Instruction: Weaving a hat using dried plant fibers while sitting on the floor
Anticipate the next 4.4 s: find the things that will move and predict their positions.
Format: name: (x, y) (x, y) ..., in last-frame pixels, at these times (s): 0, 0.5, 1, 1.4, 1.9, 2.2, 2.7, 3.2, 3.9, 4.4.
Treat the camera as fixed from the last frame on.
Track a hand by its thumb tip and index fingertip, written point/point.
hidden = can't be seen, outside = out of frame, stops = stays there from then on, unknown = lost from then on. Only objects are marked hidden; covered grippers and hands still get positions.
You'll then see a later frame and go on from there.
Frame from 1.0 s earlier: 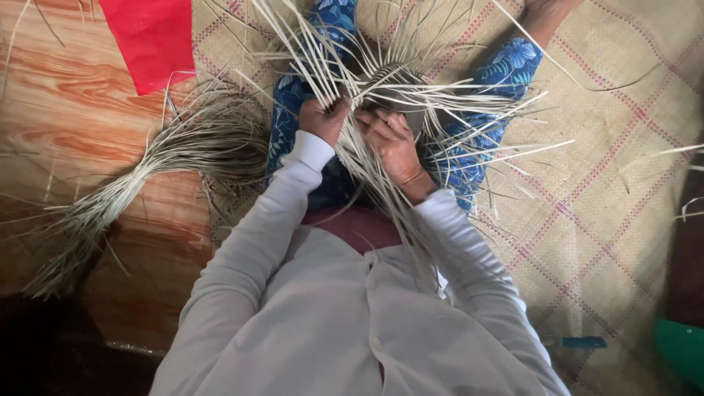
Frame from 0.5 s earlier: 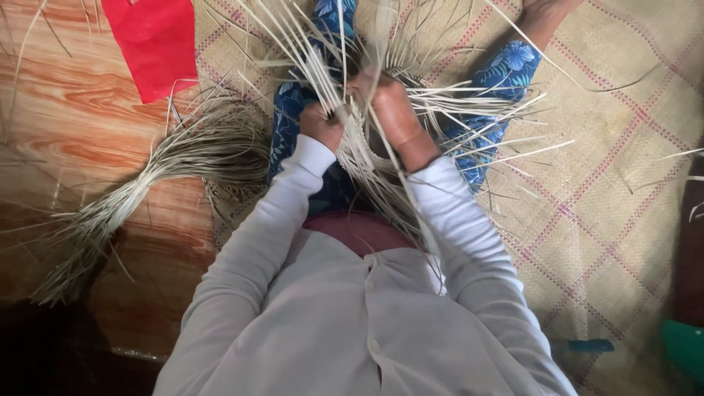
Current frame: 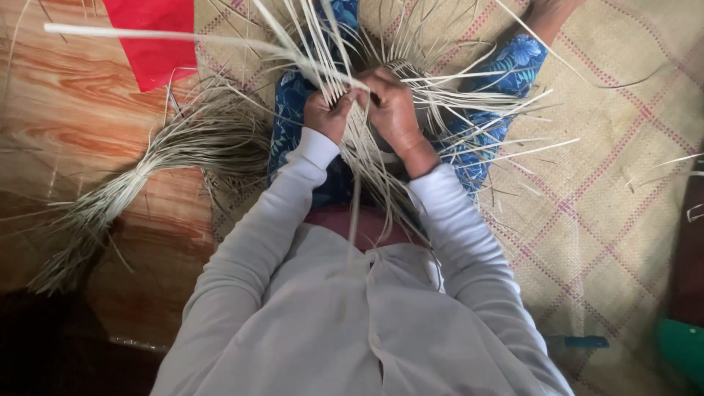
partly woven straw hat: (385, 119) (389, 113) (393, 114) (389, 106) (387, 112) (382, 118) (364, 119) (364, 115) (383, 109) (382, 107)
left hand: (348, 102)/(353, 88) (350, 100)/(345, 108) (359, 95)/(353, 93) (352, 95)/(347, 88) (358, 91)/(343, 92) (360, 100)/(353, 97) (349, 89)/(346, 80) outside (119, 79)/(128, 90) (345, 98)/(335, 95)
right hand: (359, 99)/(355, 91) (365, 111)/(361, 109) (359, 88)/(361, 71) (366, 83)/(362, 82) (364, 121)/(356, 119) (363, 52)/(351, 25) (337, 136)/(322, 133) (382, 224)/(382, 222) (588, 188)/(592, 176) (385, 79)/(380, 69)

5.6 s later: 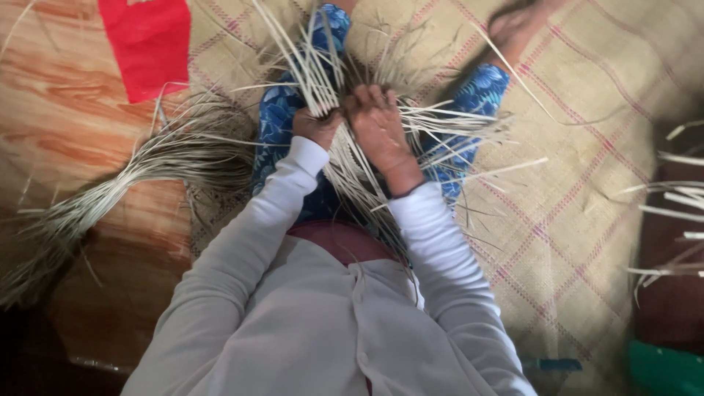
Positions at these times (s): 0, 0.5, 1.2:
right hand: (341, 114)/(349, 104) (361, 137)/(362, 128) (343, 146)/(352, 140)

